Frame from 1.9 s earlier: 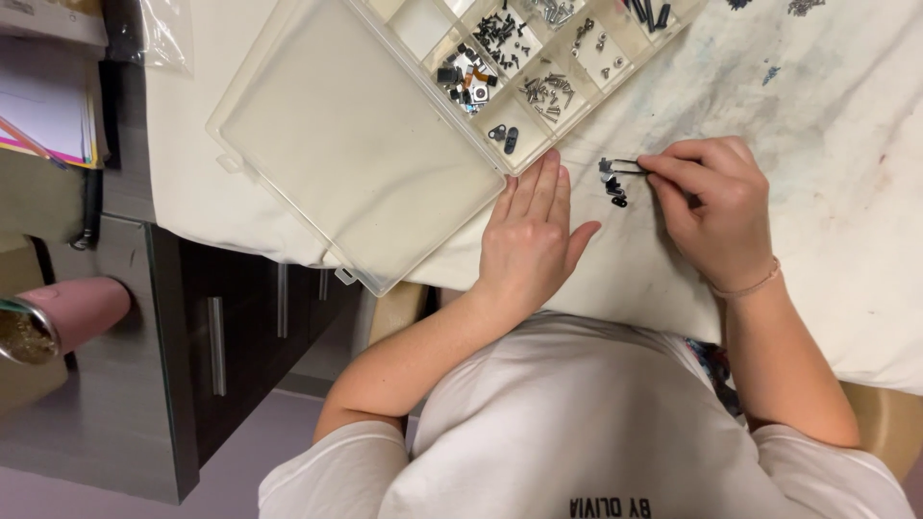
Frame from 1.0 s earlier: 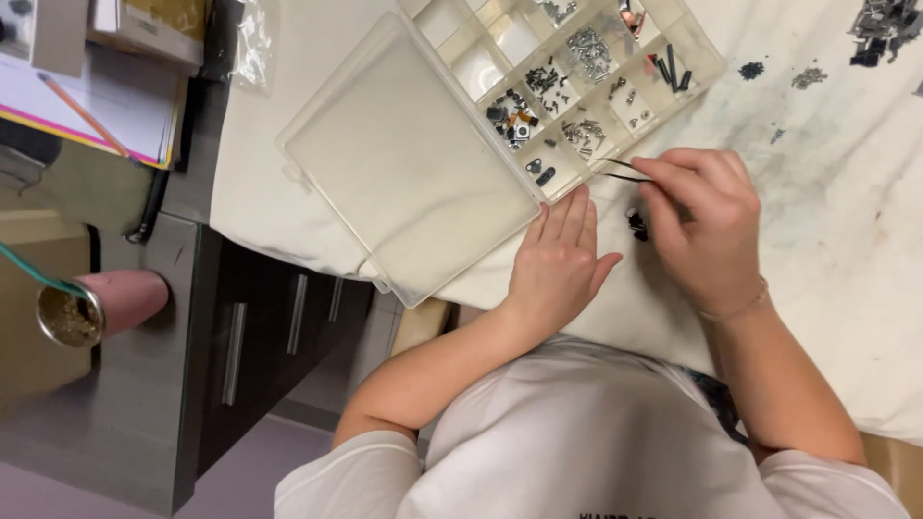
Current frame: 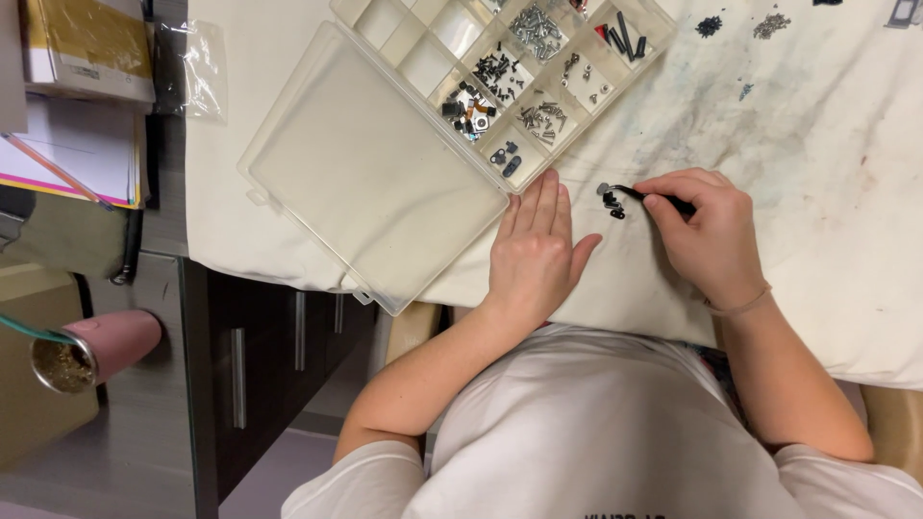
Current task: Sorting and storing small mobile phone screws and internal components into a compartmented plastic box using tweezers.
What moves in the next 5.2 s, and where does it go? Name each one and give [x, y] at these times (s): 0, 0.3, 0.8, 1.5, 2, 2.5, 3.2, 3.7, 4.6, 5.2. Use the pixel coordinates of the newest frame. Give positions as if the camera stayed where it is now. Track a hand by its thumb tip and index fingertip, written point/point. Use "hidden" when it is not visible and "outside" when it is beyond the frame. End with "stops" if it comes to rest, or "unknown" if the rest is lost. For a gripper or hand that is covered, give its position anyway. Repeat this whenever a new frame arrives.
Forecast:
black tweezers: [643, 196] [595, 173] [646, 190] [630, 196] [628, 195] [635, 201] [599, 151] [654, 190] [640, 209] [641, 209]
small grey rounded plate: [603, 189] [551, 163] [509, 147] [509, 147] [509, 147] [509, 147] hidden hidden hidden hidden
small black angular part: [610, 200] [610, 200] [610, 200] [610, 200] [610, 200] [601, 197] hidden hidden [520, 155] [520, 155]
right hand: [650, 195]/[636, 187] [600, 171]/[586, 164] [663, 195]/[646, 185] [651, 197]/[635, 189] [647, 192]/[629, 191] [651, 198]/[637, 193] [620, 155]/[602, 146] [675, 205]/[651, 182] [651, 215]/[641, 195] [641, 209]/[630, 203]

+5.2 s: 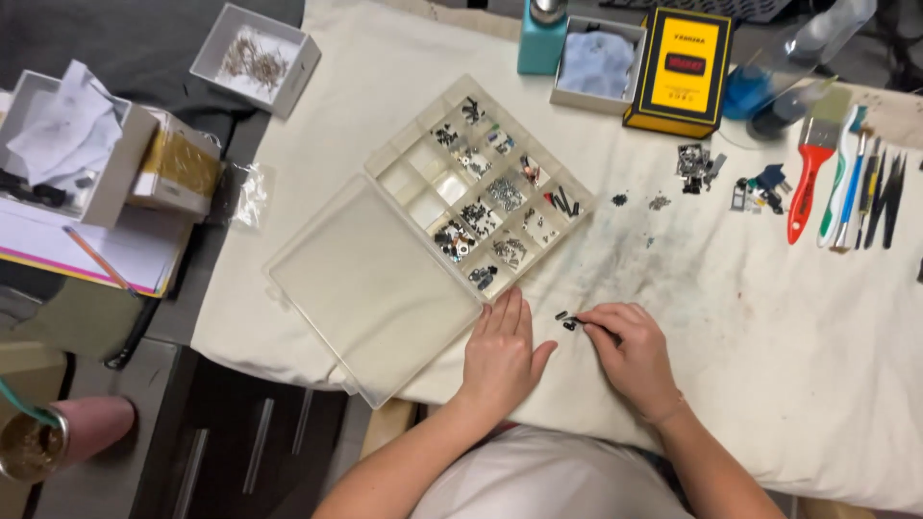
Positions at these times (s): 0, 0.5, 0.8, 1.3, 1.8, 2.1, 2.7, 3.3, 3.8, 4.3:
black tweezers: [586, 323] [555, 273] [549, 275] [582, 315] [577, 315] [550, 289] [589, 326] [588, 331] [599, 337] [609, 336]
dark oval metal-rimmed part: [561, 314] [561, 314] [561, 314] [561, 314] [561, 321] [535, 292] [480, 264] stops
right hand: [586, 323]/[577, 318] [543, 272]/[542, 266] [547, 278]/[539, 265] [593, 316]/[581, 309] [588, 311]/[575, 314] [557, 286]/[551, 283] [598, 331]/[587, 320] [600, 329]/[586, 325] [608, 335]/[595, 331] [624, 340]/[612, 331]

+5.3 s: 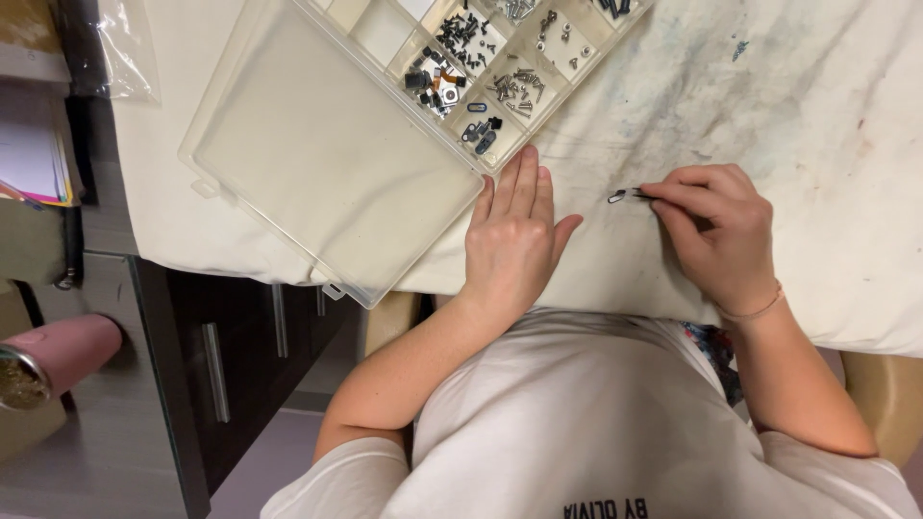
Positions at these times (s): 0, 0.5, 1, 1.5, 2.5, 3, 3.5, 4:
black tweezers: [649, 195] [541, 136] [649, 194] [645, 191] [657, 26] [711, 61] [697, 96] [762, 73]
clear compartment box with hinged lid: [430, 78] [430, 78] [430, 78] [430, 78] [430, 78] [360, 45] [341, 64] [436, 26]
tiny black component: [622, 192] [519, 140] hidden hidden hidden hidden hidden hidden
left hand: [578, 216]/[541, 171] [578, 213]/[542, 159] [580, 212]/[542, 166] [581, 211]/[543, 166] [569, 250]/[520, 180] [345, 205]/[326, 232] [320, 208]/[243, 177] [267, 13]/outside
right hand: [662, 194]/[646, 190] [572, 127]/[536, 131] [668, 193]/[645, 190] [664, 186]/[643, 190] [680, 40]/[665, 16] [681, 34]/outside [684, 63]/[646, 57] [732, 43]/outside

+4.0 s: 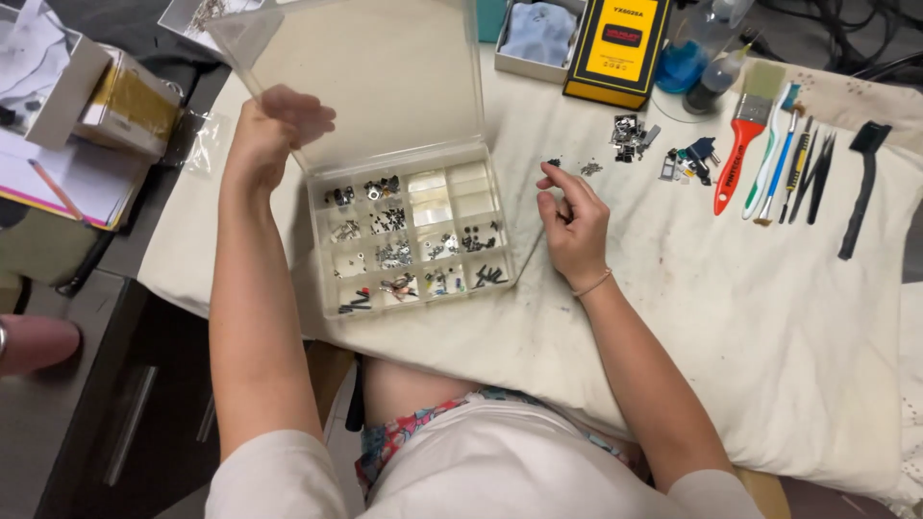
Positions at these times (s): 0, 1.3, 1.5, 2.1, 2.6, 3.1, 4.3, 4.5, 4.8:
black tweezers: [565, 211] [498, 224] [496, 224] [494, 227] [490, 228] [510, 224] [797, 207] [789, 202] [780, 203]
clear compartment box with hinged lid: [397, 170] [435, 130] stops
left hand: [292, 139]/[315, 109] outside outside outside outside [456, 13]/outside [726, 174]/[721, 167] [706, 192]/[709, 176] [701, 208]/[704, 196]
right hand: [544, 191]/[542, 170] [487, 218]/[485, 187] [497, 221]/[487, 195] [499, 224]/[484, 203] [495, 224]/[482, 205] [512, 225]/[500, 210] [797, 199]/[796, 181] [785, 196]/[782, 179] [776, 194]/[772, 180]

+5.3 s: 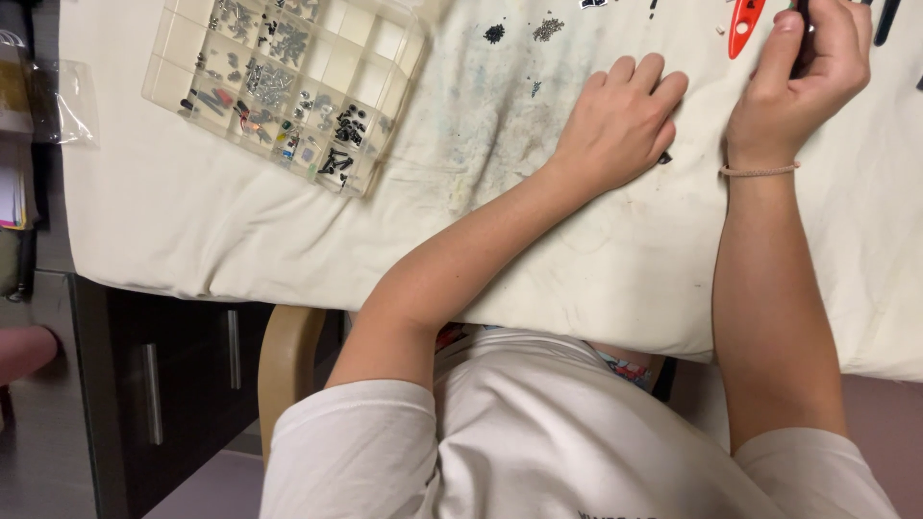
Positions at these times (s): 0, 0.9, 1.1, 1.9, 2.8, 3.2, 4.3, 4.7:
black tweezers: [802, 29] [809, 24] [809, 22] [801, 33] [686, 10] [674, 16] [517, 120] [523, 111]
dark blue two-pronged component: hidden hidden hidden hidden [523, 181] [473, 170] [420, 168] [420, 168]
left hand: [660, 114]/[658, 98] [670, 48]/outside [728, 13]/[715, 6] [608, 117]/[598, 112] [609, 232]/[635, 197] [556, 203]/[584, 167] [504, 277]/[506, 231] [509, 304]/[527, 241]
right hand: [797, 20]/[786, 4] [807, 37]/[796, 11] [811, 29]/[800, 11] [795, 36]/[785, 30] [670, 12]/[677, 3] [666, 25]/[677, 18] [534, 114]/[513, 113] [543, 104]/[520, 101]

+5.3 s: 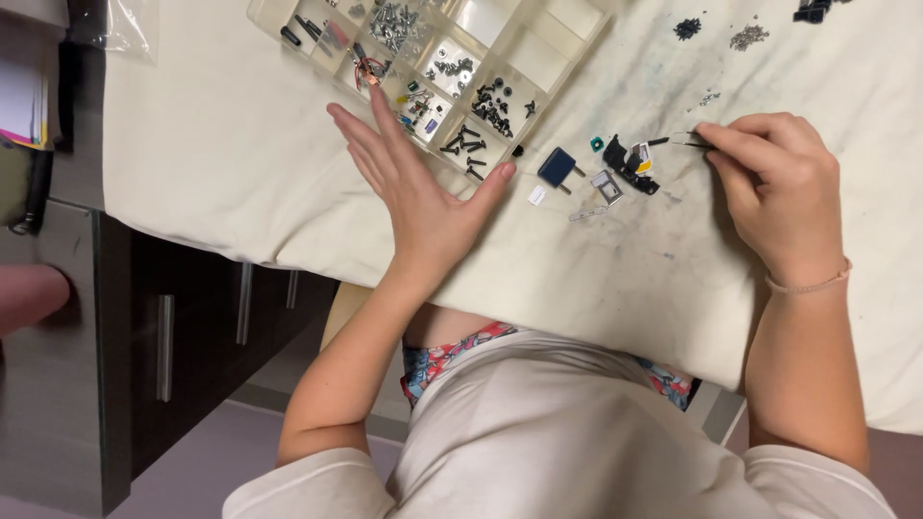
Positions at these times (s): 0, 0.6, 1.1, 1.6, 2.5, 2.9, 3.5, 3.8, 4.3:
black tweezers: [701, 140] [692, 136] [511, 13] [660, 135] [683, 161] outside [515, 2] outside [540, 68]
clear compartment box with hinged lid: [440, 55] [440, 55] outside [453, 39] [450, 33] [451, 21] [455, 33] [459, 35] [452, 27]
curved black plastic bracket: [627, 169] [627, 169] [627, 169] [627, 169] [635, 170] outside outside outside outside
thin black strip: [658, 141] [667, 135] [494, 26] [465, 8] [465, 8] [465, 8] [465, 8] [465, 8] hidden
left hand: [513, 162]/[369, 90] [240, 56]/[181, 27] outside outside outside outside outside outside outside
right hand: [720, 145]/[702, 132] [704, 137]/[692, 128] [532, 12]/[508, 7] [673, 142]/[666, 120] [668, 163]/[665, 145] [580, 8]/outside [536, 17]/[521, 1] outside [590, 50]/[546, 58]

